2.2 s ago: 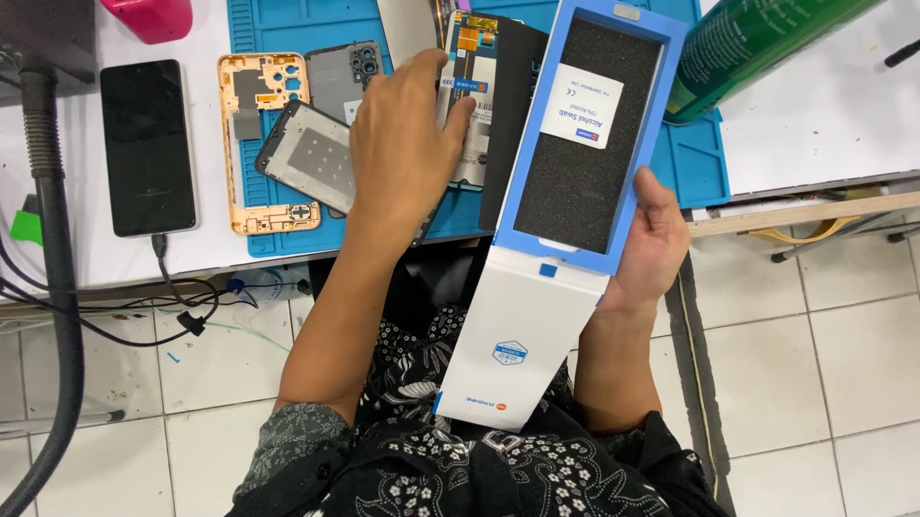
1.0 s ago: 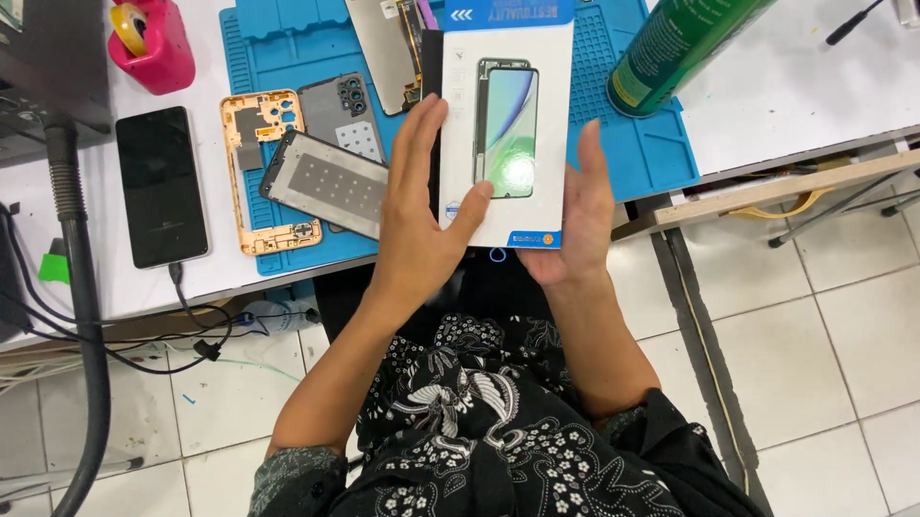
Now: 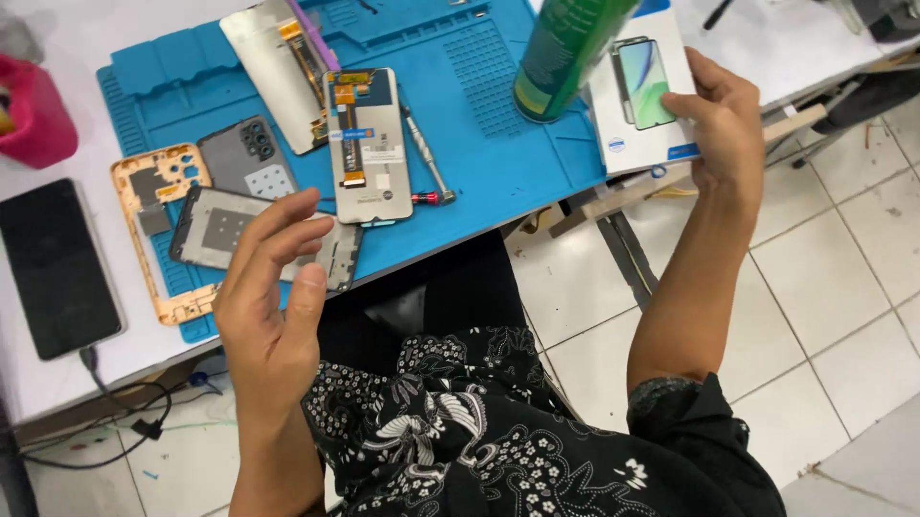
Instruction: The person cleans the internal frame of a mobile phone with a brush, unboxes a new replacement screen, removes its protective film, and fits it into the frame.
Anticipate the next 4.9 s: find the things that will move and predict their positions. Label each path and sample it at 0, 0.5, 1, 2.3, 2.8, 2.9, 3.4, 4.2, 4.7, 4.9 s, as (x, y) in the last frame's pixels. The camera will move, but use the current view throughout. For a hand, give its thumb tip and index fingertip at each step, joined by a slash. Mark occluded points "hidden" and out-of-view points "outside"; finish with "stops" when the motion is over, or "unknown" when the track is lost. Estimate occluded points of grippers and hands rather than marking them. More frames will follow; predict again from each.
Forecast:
blue and white screen box: (643, 93) (553, 124) stops
replacement phone screen with flex cable: (368, 145) (368, 145) (359, 137) (371, 195) (401, 277) (404, 280) (404, 287) (414, 280) (416, 267) (420, 272)
small blue and white sticker: (351, 134) (351, 134) (344, 134) (353, 198) (386, 270) (391, 273) (391, 282) (392, 274) (385, 252) (385, 262)
left hand: (311, 265)/(329, 226) (241, 302)/(262, 262) (229, 311)/(249, 270) (338, 248)/(342, 206) (328, 300)/(366, 248) (327, 301)/(369, 253) (320, 302)/(369, 282) (347, 245)/(357, 258) (344, 233)/(351, 248) (364, 241)/(374, 232)
right hand: (664, 100)/(670, 48) (539, 149)/(532, 123) (306, 206)/(358, 161) (370, 243)/(400, 111) (385, 247)/(375, 228) (392, 249)/(389, 252) (384, 266)/(394, 264) (390, 251)/(405, 256) (400, 231)/(413, 236) (400, 234)/(411, 240)

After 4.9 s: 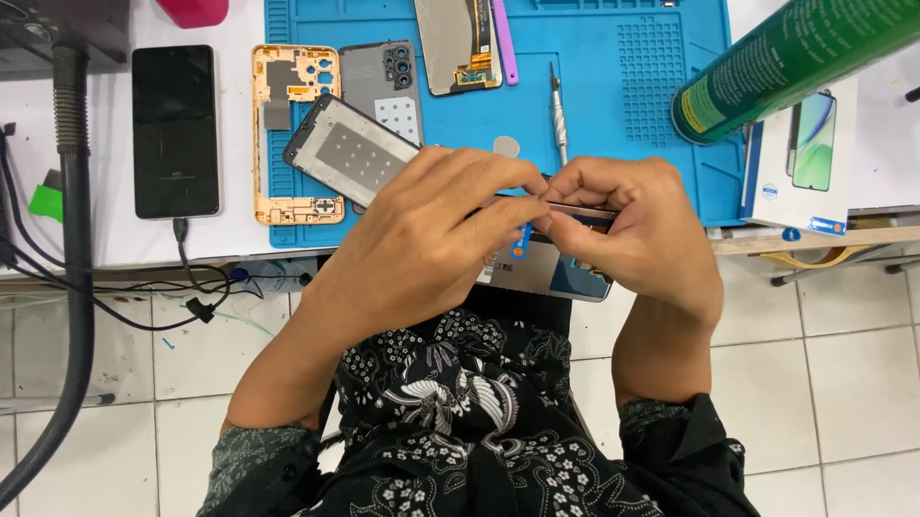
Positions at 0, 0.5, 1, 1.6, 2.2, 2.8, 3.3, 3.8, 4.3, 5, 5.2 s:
replacement phone screen with flex cable: (532, 258) (545, 251) (553, 199) (559, 187) (560, 193) (552, 199) (548, 202) (556, 206) (558, 204) (540, 201) (546, 198)
small blue and white sticker: (522, 240) (537, 238) (538, 238) (260, 238) (217, 237) (243, 237) stops
left hand: (514, 212)/(535, 207) (514, 205)/(509, 235) (511, 221)/(509, 246) (223, 234)/(231, 240) (242, 238)/(197, 237) (179, 149)/(172, 149) (183, 149)/(127, 137) (208, 122)/(110, 77) (224, 91)/(85, 32) (210, 108)/(141, 69) (214, 103)/(121, 37)
right hand: (536, 214)/(546, 224) (557, 207)/(566, 212) (597, 165)/(607, 175) (609, 167)/(612, 171) (605, 171)/(612, 177) (601, 181)/(605, 182) (599, 186)/(602, 187) (607, 190)/(610, 192) (609, 190)/(611, 190) (595, 191)/(595, 196) (601, 190)/(601, 193)

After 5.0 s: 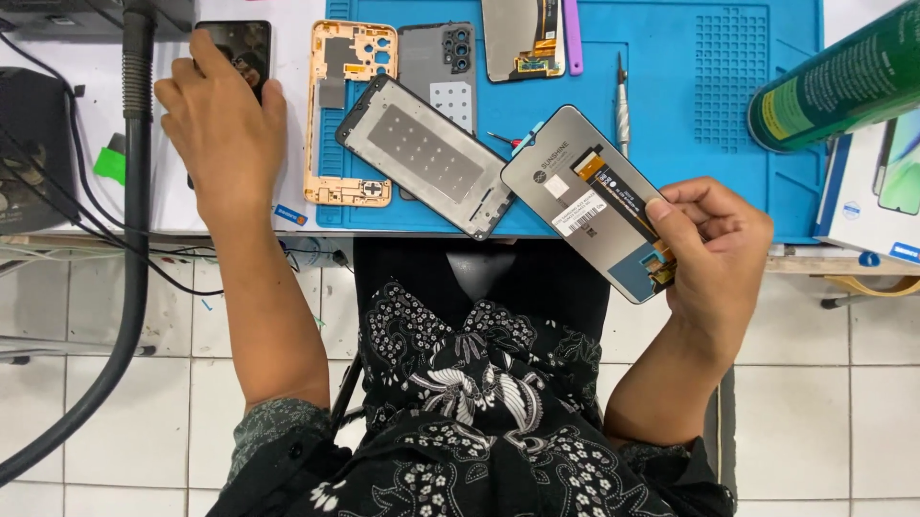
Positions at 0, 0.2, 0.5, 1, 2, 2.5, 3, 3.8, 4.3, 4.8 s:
replacement phone screen with flex cable: (594, 203) (601, 200) (586, 171) (549, 147) (610, 162) (631, 125) (667, 117) (666, 124) (674, 129) (674, 141)
black and silver phone internal frame: (427, 157) (427, 157) (427, 157) (425, 152) (415, 106) (405, 116) (500, 201) (565, 247) (521, 230) (548, 139)
left hand: (267, 84)/(205, 41) (272, 79)/(190, 8) (377, 122)/(340, 88) (352, 106)/(348, 93) (324, 95)/outside (308, 87)/(410, 3) (493, 210)/(556, 166) (563, 283)/(605, 201) (526, 240)/(561, 158) (550, 104)/(550, 73)
right hand: (657, 198)/(655, 203) (663, 197)/(663, 200) (649, 190)/(633, 192) (604, 181)/(571, 147) (647, 209)/(602, 173) (706, 180)/(602, 115) (717, 176)/(627, 105) (718, 179)/(630, 108) (731, 185)/(648, 111) (725, 185)/(657, 118)

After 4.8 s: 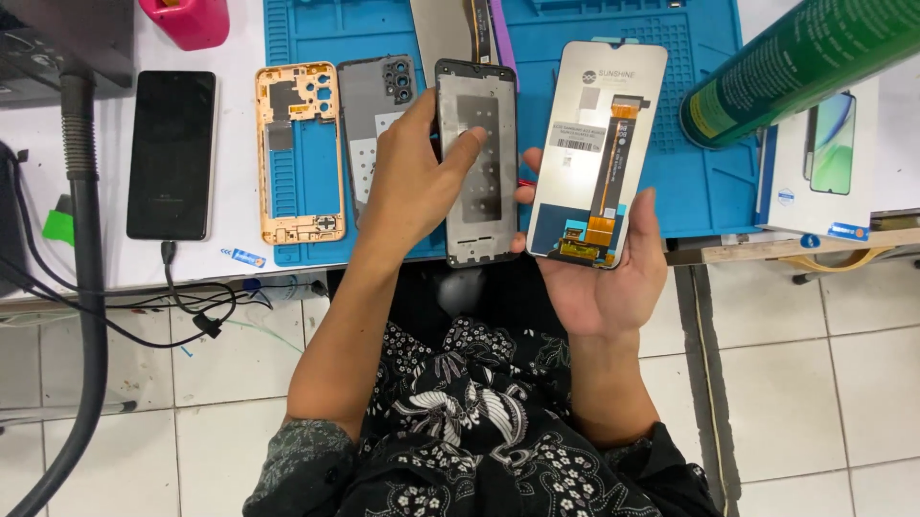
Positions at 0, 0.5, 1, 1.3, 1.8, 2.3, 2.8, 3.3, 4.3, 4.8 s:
replacement phone screen with flex cable: (597, 152) (597, 160) (620, 167) (607, 172) (591, 187) (576, 197) (558, 220) (550, 224) (567, 221) (553, 243)
black and silver phone internal frame: (477, 162) (486, 153) (495, 144) stops
small black sticker: (627, 101) (632, 109) (641, 141) (622, 138) hidden hidden hidden hidden (593, 184) (580, 221)
left hand: (477, 128)/(476, 98) (489, 120)/(449, 94) (574, 155)/(581, 113) (629, 171)/(621, 155) (619, 165)/(606, 170) (595, 164)/(591, 178) (608, 207)/(578, 191) (574, 184)/(555, 190) (519, 165)/(507, 124) (549, 227)/(540, 229)
right hand: (646, 190)/(580, 132) (653, 197)/(579, 139) (631, 243)/(610, 168) (617, 244)/(616, 164) (602, 264)/(616, 181) (594, 276)/(603, 188) (596, 282)/(584, 197) (582, 282)/(570, 196) (601, 278)/(580, 187) (628, 244)/(646, 227)

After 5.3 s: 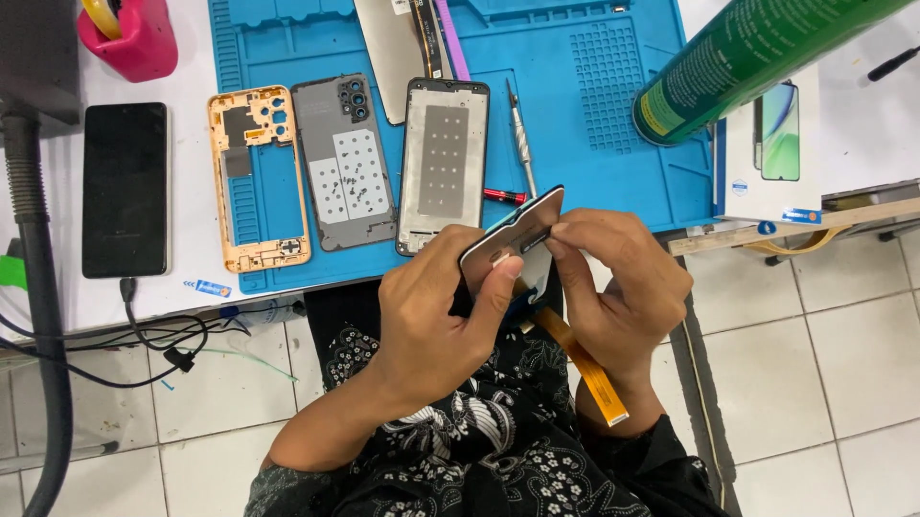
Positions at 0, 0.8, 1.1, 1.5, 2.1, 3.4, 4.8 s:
replacement phone screen with flex cable: (512, 261) (498, 261) (500, 264) (492, 261) (481, 253) (450, 245) (473, 258)
small black sticker: (535, 240) (517, 238) (523, 245) (517, 239) (506, 233) (584, 175) (590, 175)
left hand: (512, 263)/(501, 254) (496, 258)/(484, 258) (497, 262)/(490, 256) (487, 260)/(482, 249) (477, 253)/(472, 250) (445, 243)/(436, 240) (431, 213)/(456, 248)
right hand: (555, 231)/(561, 235) (530, 234)/(539, 234) (539, 238)/(551, 238) (536, 244)/(540, 244) (539, 236)/(521, 225) (596, 166)/(616, 160) (552, 225)/(435, 243)

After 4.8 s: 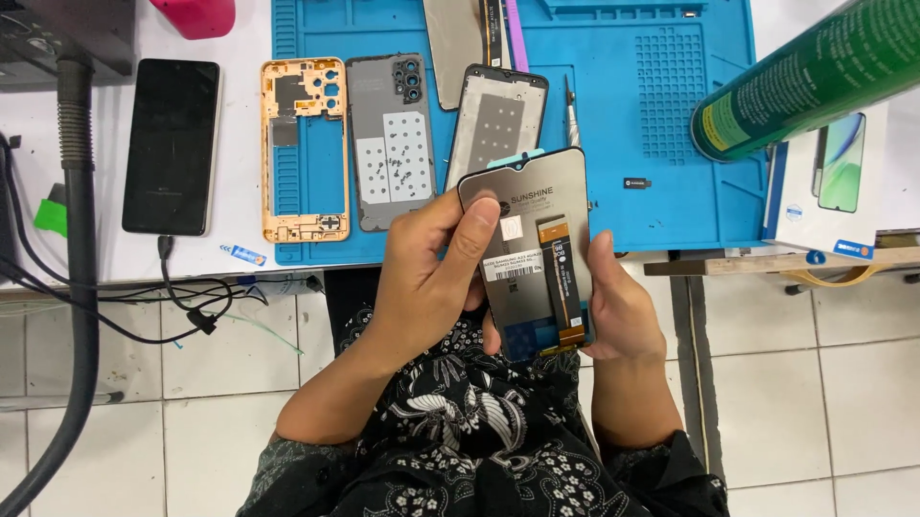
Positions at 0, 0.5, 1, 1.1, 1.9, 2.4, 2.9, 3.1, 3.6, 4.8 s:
replacement phone screen with flex cable: (530, 256) (539, 275) (535, 283) (539, 285) (814, 295) (800, 290) (628, 222) (604, 207) (596, 201) (561, 200)
black and silver phone internal frame: (496, 132) (496, 132) (496, 132) (496, 132) (496, 132) (496, 132) (496, 132) (496, 132) (489, 142) (306, 128)
left hand: (500, 206)/(518, 244) (495, 191)/(516, 177) (495, 203)/(498, 208) (500, 203)/(501, 208) (628, 183)/(640, 187) (640, 161)/(640, 119) (464, 133)/(444, 108) (459, 135)/(445, 117) (460, 114)/(477, 84) (266, 168)/(281, 63)
right hand: (614, 231)/(486, 236) (607, 263)/(494, 312) (604, 269)/(496, 300) (612, 269)/(495, 297) outside/(801, 226) (916, 309)/(767, 221) (713, 209)/(604, 153) (664, 194)/(589, 140) (665, 177)/(581, 121) (546, 282)/(538, 197)

